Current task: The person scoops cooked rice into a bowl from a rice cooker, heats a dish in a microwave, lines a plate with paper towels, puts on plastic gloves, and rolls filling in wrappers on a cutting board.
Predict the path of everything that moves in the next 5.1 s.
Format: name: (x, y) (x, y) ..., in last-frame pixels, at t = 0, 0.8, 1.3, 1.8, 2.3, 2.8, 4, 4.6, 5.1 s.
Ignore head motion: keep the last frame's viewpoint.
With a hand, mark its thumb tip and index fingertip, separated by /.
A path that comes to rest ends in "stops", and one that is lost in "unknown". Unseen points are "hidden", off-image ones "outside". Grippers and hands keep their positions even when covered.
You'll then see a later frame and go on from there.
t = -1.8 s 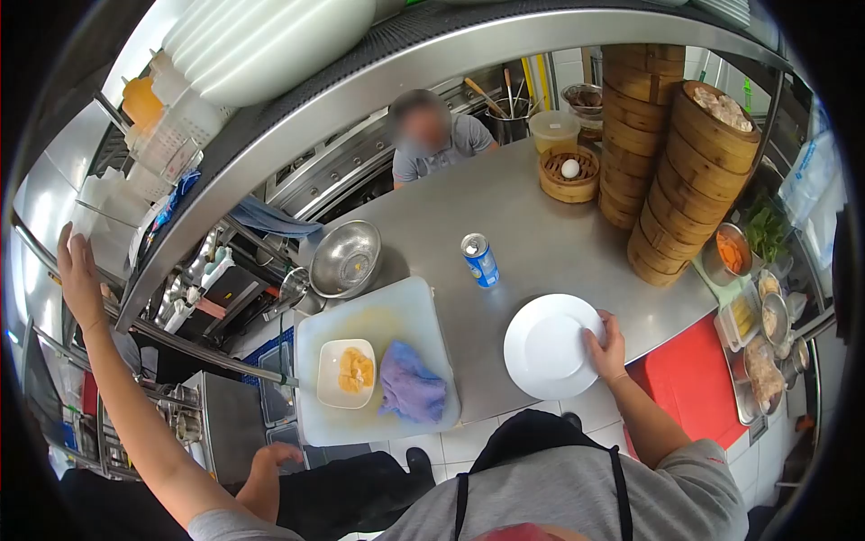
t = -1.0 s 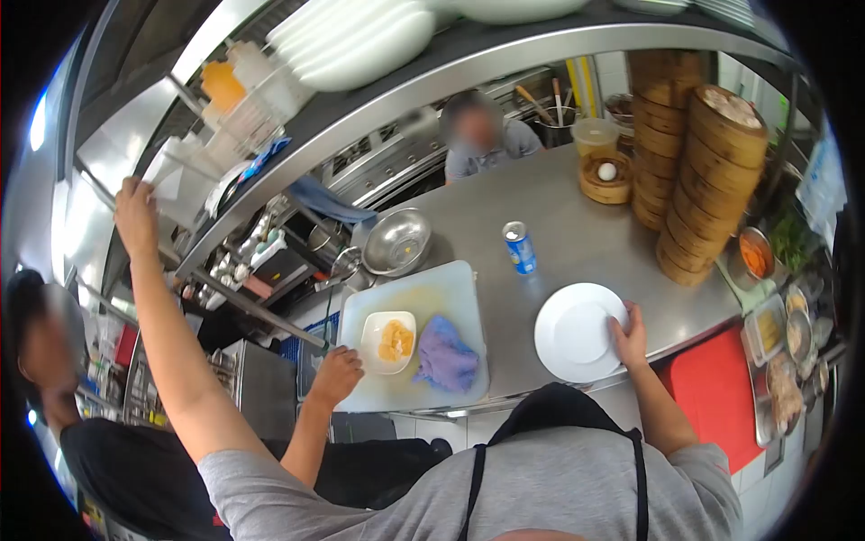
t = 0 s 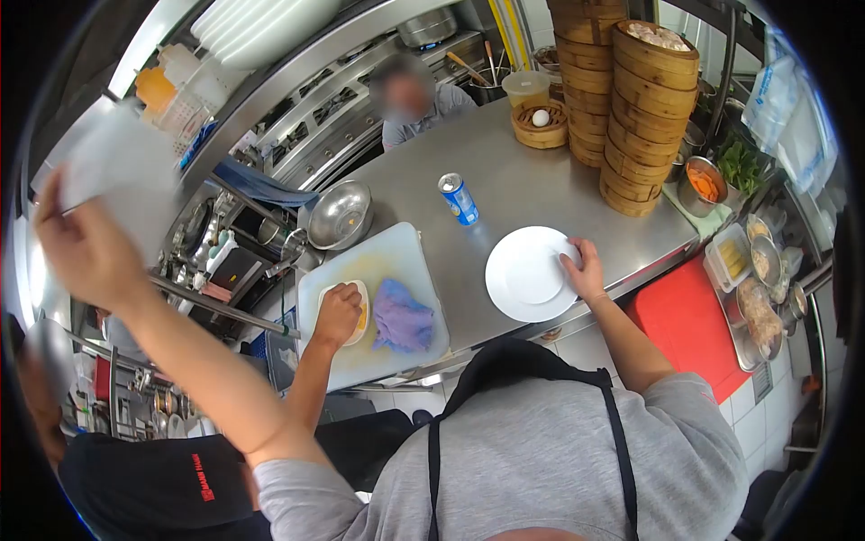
white paper towel: (122, 183) (490, 317) (432, 284) (439, 308) (475, 295) (458, 309) (483, 254) (487, 243) (484, 323)
left hand: (78, 188)/(65, 173) (488, 316)/(482, 302) (401, 258)/(408, 250) (411, 286)/(418, 275) (445, 285)/(442, 275) (422, 273)/(417, 261) (502, 315)/(446, 267) (516, 309)/(497, 271) (452, 320)/(475, 313)
right hand: (563, 257)/(571, 242) (497, 328)/(489, 295) (528, 295)/(505, 267) (462, 313)/(453, 302) (495, 275)/(481, 272) (490, 283)/(477, 291) (513, 228)/(507, 214) (539, 245)/(509, 227) (535, 291)/(497, 289)

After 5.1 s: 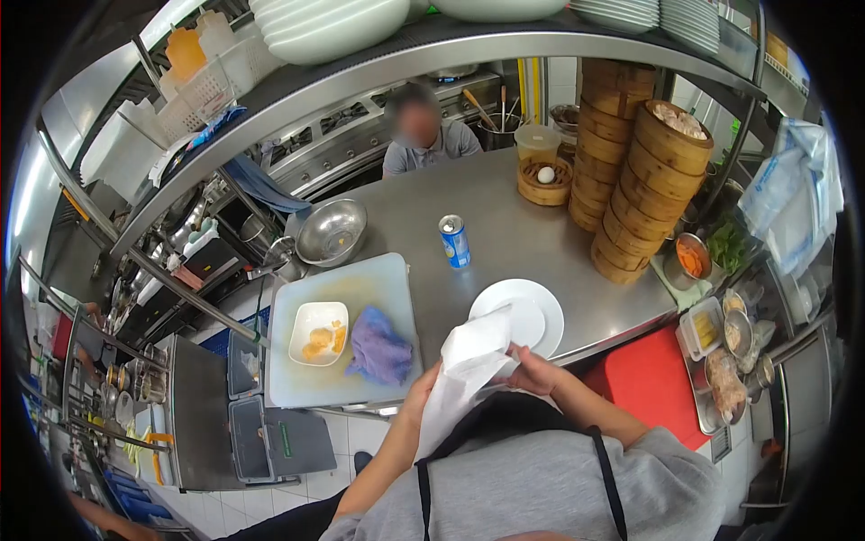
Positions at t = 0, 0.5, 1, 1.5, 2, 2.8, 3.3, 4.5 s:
white paper towel: (466, 368) (460, 372) (460, 374) (439, 324) (419, 329) (432, 325) (442, 327) (439, 363)
left hand: (438, 362)/(460, 358) (416, 361)/(432, 360) (408, 359)/(421, 358) (390, 333)/(345, 295) (359, 336)/(340, 307) (372, 354)/(362, 332) (391, 363)/(371, 330) (435, 335)/(431, 331)
right hand: (526, 347)/(484, 338) (504, 358)/(495, 356) (522, 357)/(499, 357) (514, 300)/(521, 259) (489, 319)/(486, 303) (506, 311)/(503, 301) (530, 309)/(525, 294) (492, 358)/(496, 310)

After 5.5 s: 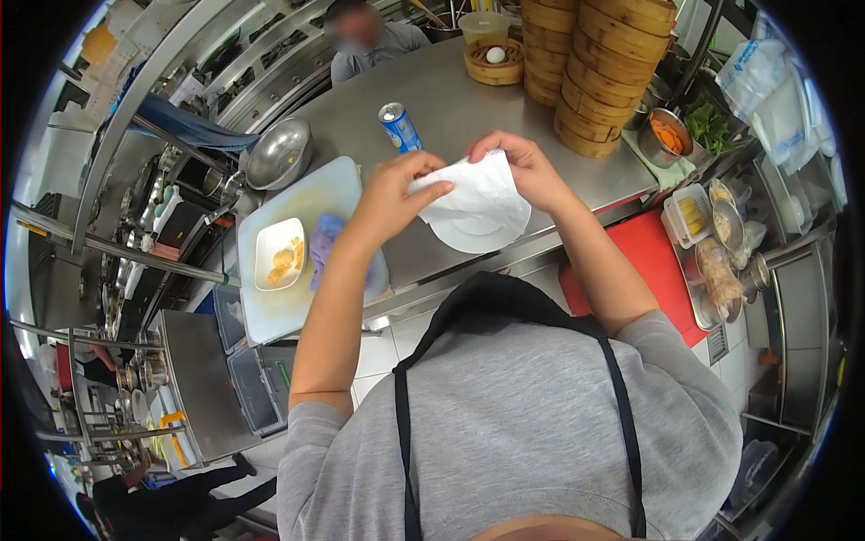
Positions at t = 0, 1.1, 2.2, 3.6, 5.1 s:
round white plate: (480, 216) (479, 206) (324, 508) outside outside
white paper towel: (476, 199) (478, 205) (323, 502) outside outside
left hand: (449, 190)/(440, 169) (445, 224)/(424, 216) (320, 531)/(314, 536) outside outside
right hand: (485, 170)/(471, 157) (505, 191)/(511, 152) (452, 378)/(451, 366) (246, 482)/(246, 479) (210, 518)/(210, 515)

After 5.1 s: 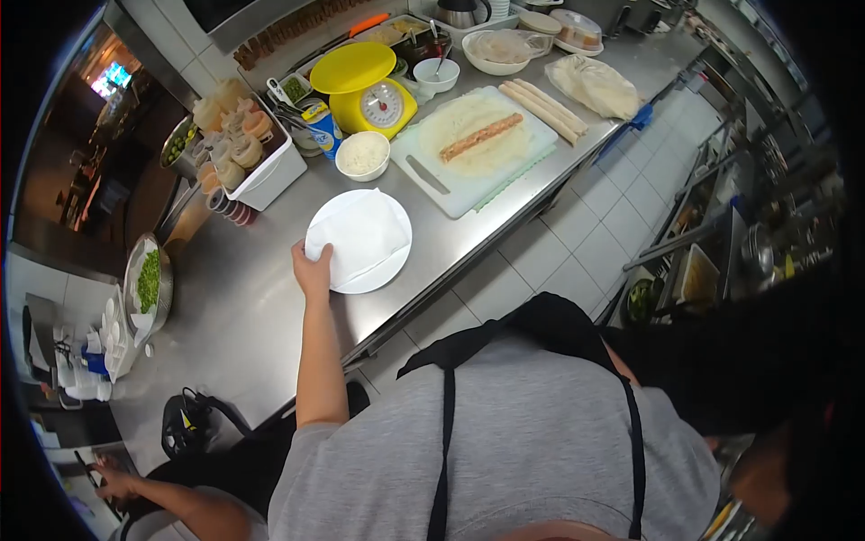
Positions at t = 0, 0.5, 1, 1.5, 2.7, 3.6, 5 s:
round white plate: (358, 241) (371, 233) (380, 216) stops
white paper towel: (359, 235) (371, 224) (379, 220) (379, 220) (494, 130) (374, 236) (381, 225)
small metal sauce cup: (218, 202) (218, 202) (218, 202) (218, 202) (218, 202) (218, 202) (337, 223)
left hand: (329, 245)/(307, 241) (336, 245)/(316, 244) (340, 251)/(315, 260) (407, 216)/(375, 206) (469, 128)/(451, 126) (358, 233)/(331, 229) (336, 233)/(331, 228)
right hand: (540, 315)/(544, 315) (554, 253)/(558, 252) (566, 202)/(561, 199) (579, 210)/(579, 208) (481, 113)/(467, 108) (409, 222)/(388, 221) (403, 242)/(370, 238)

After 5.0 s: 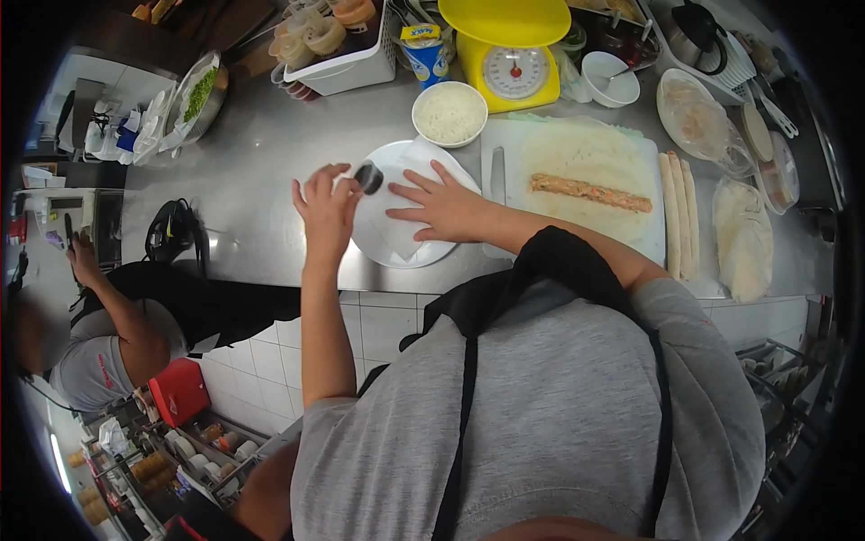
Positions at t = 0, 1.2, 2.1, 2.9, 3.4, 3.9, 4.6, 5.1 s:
small metal sauce cup: (368, 177) (379, 198) stops
left hand: (355, 193)/(351, 187) (581, 224)/(583, 203) (702, 121)/(704, 118) (695, 63)/(690, 63) (704, 44)/(651, 13) (713, 66)/(661, 33) (688, 81)/(661, 49) (690, 109)/(676, 69)
right hand: (421, 240)/(390, 215) (702, 232)/(703, 221) (719, 136)/(729, 129) (702, 159)/(706, 150) (738, 148)/(735, 143) (705, 117)/(706, 105) (713, 97)/(725, 95) (774, 107)/(745, 94)

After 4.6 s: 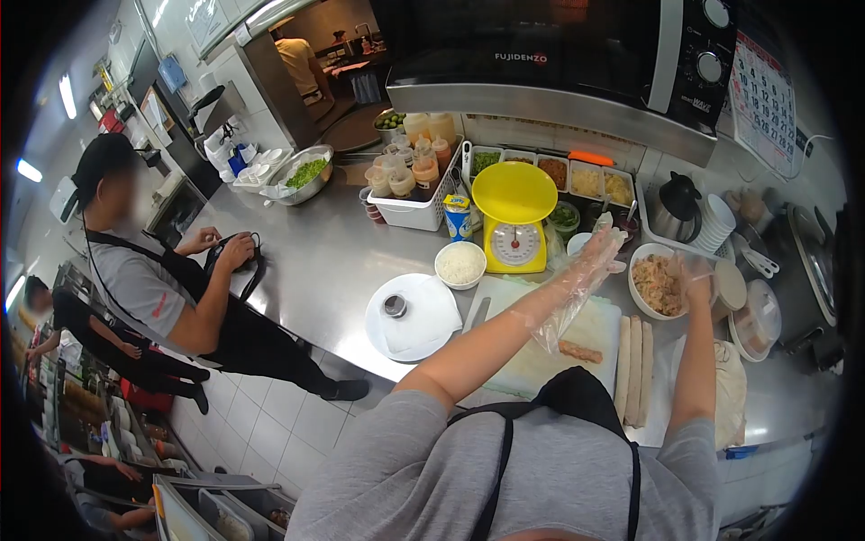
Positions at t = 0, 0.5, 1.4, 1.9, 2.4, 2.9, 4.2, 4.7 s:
left hand: (612, 239)/(608, 221) (622, 264)/(623, 236) (634, 312)/(634, 318) (642, 288)/(630, 307) (641, 319)/(640, 318) (596, 323)/(597, 309) (511, 319)/(517, 288) (557, 345)/(568, 324)
right hand: (678, 259)/(695, 257) (727, 246)/(708, 248) (695, 276)/(685, 239) (705, 277)/(691, 239) (701, 274)/(694, 240) (705, 266)/(688, 234) (617, 326)/(619, 319) (588, 352)/(589, 347)

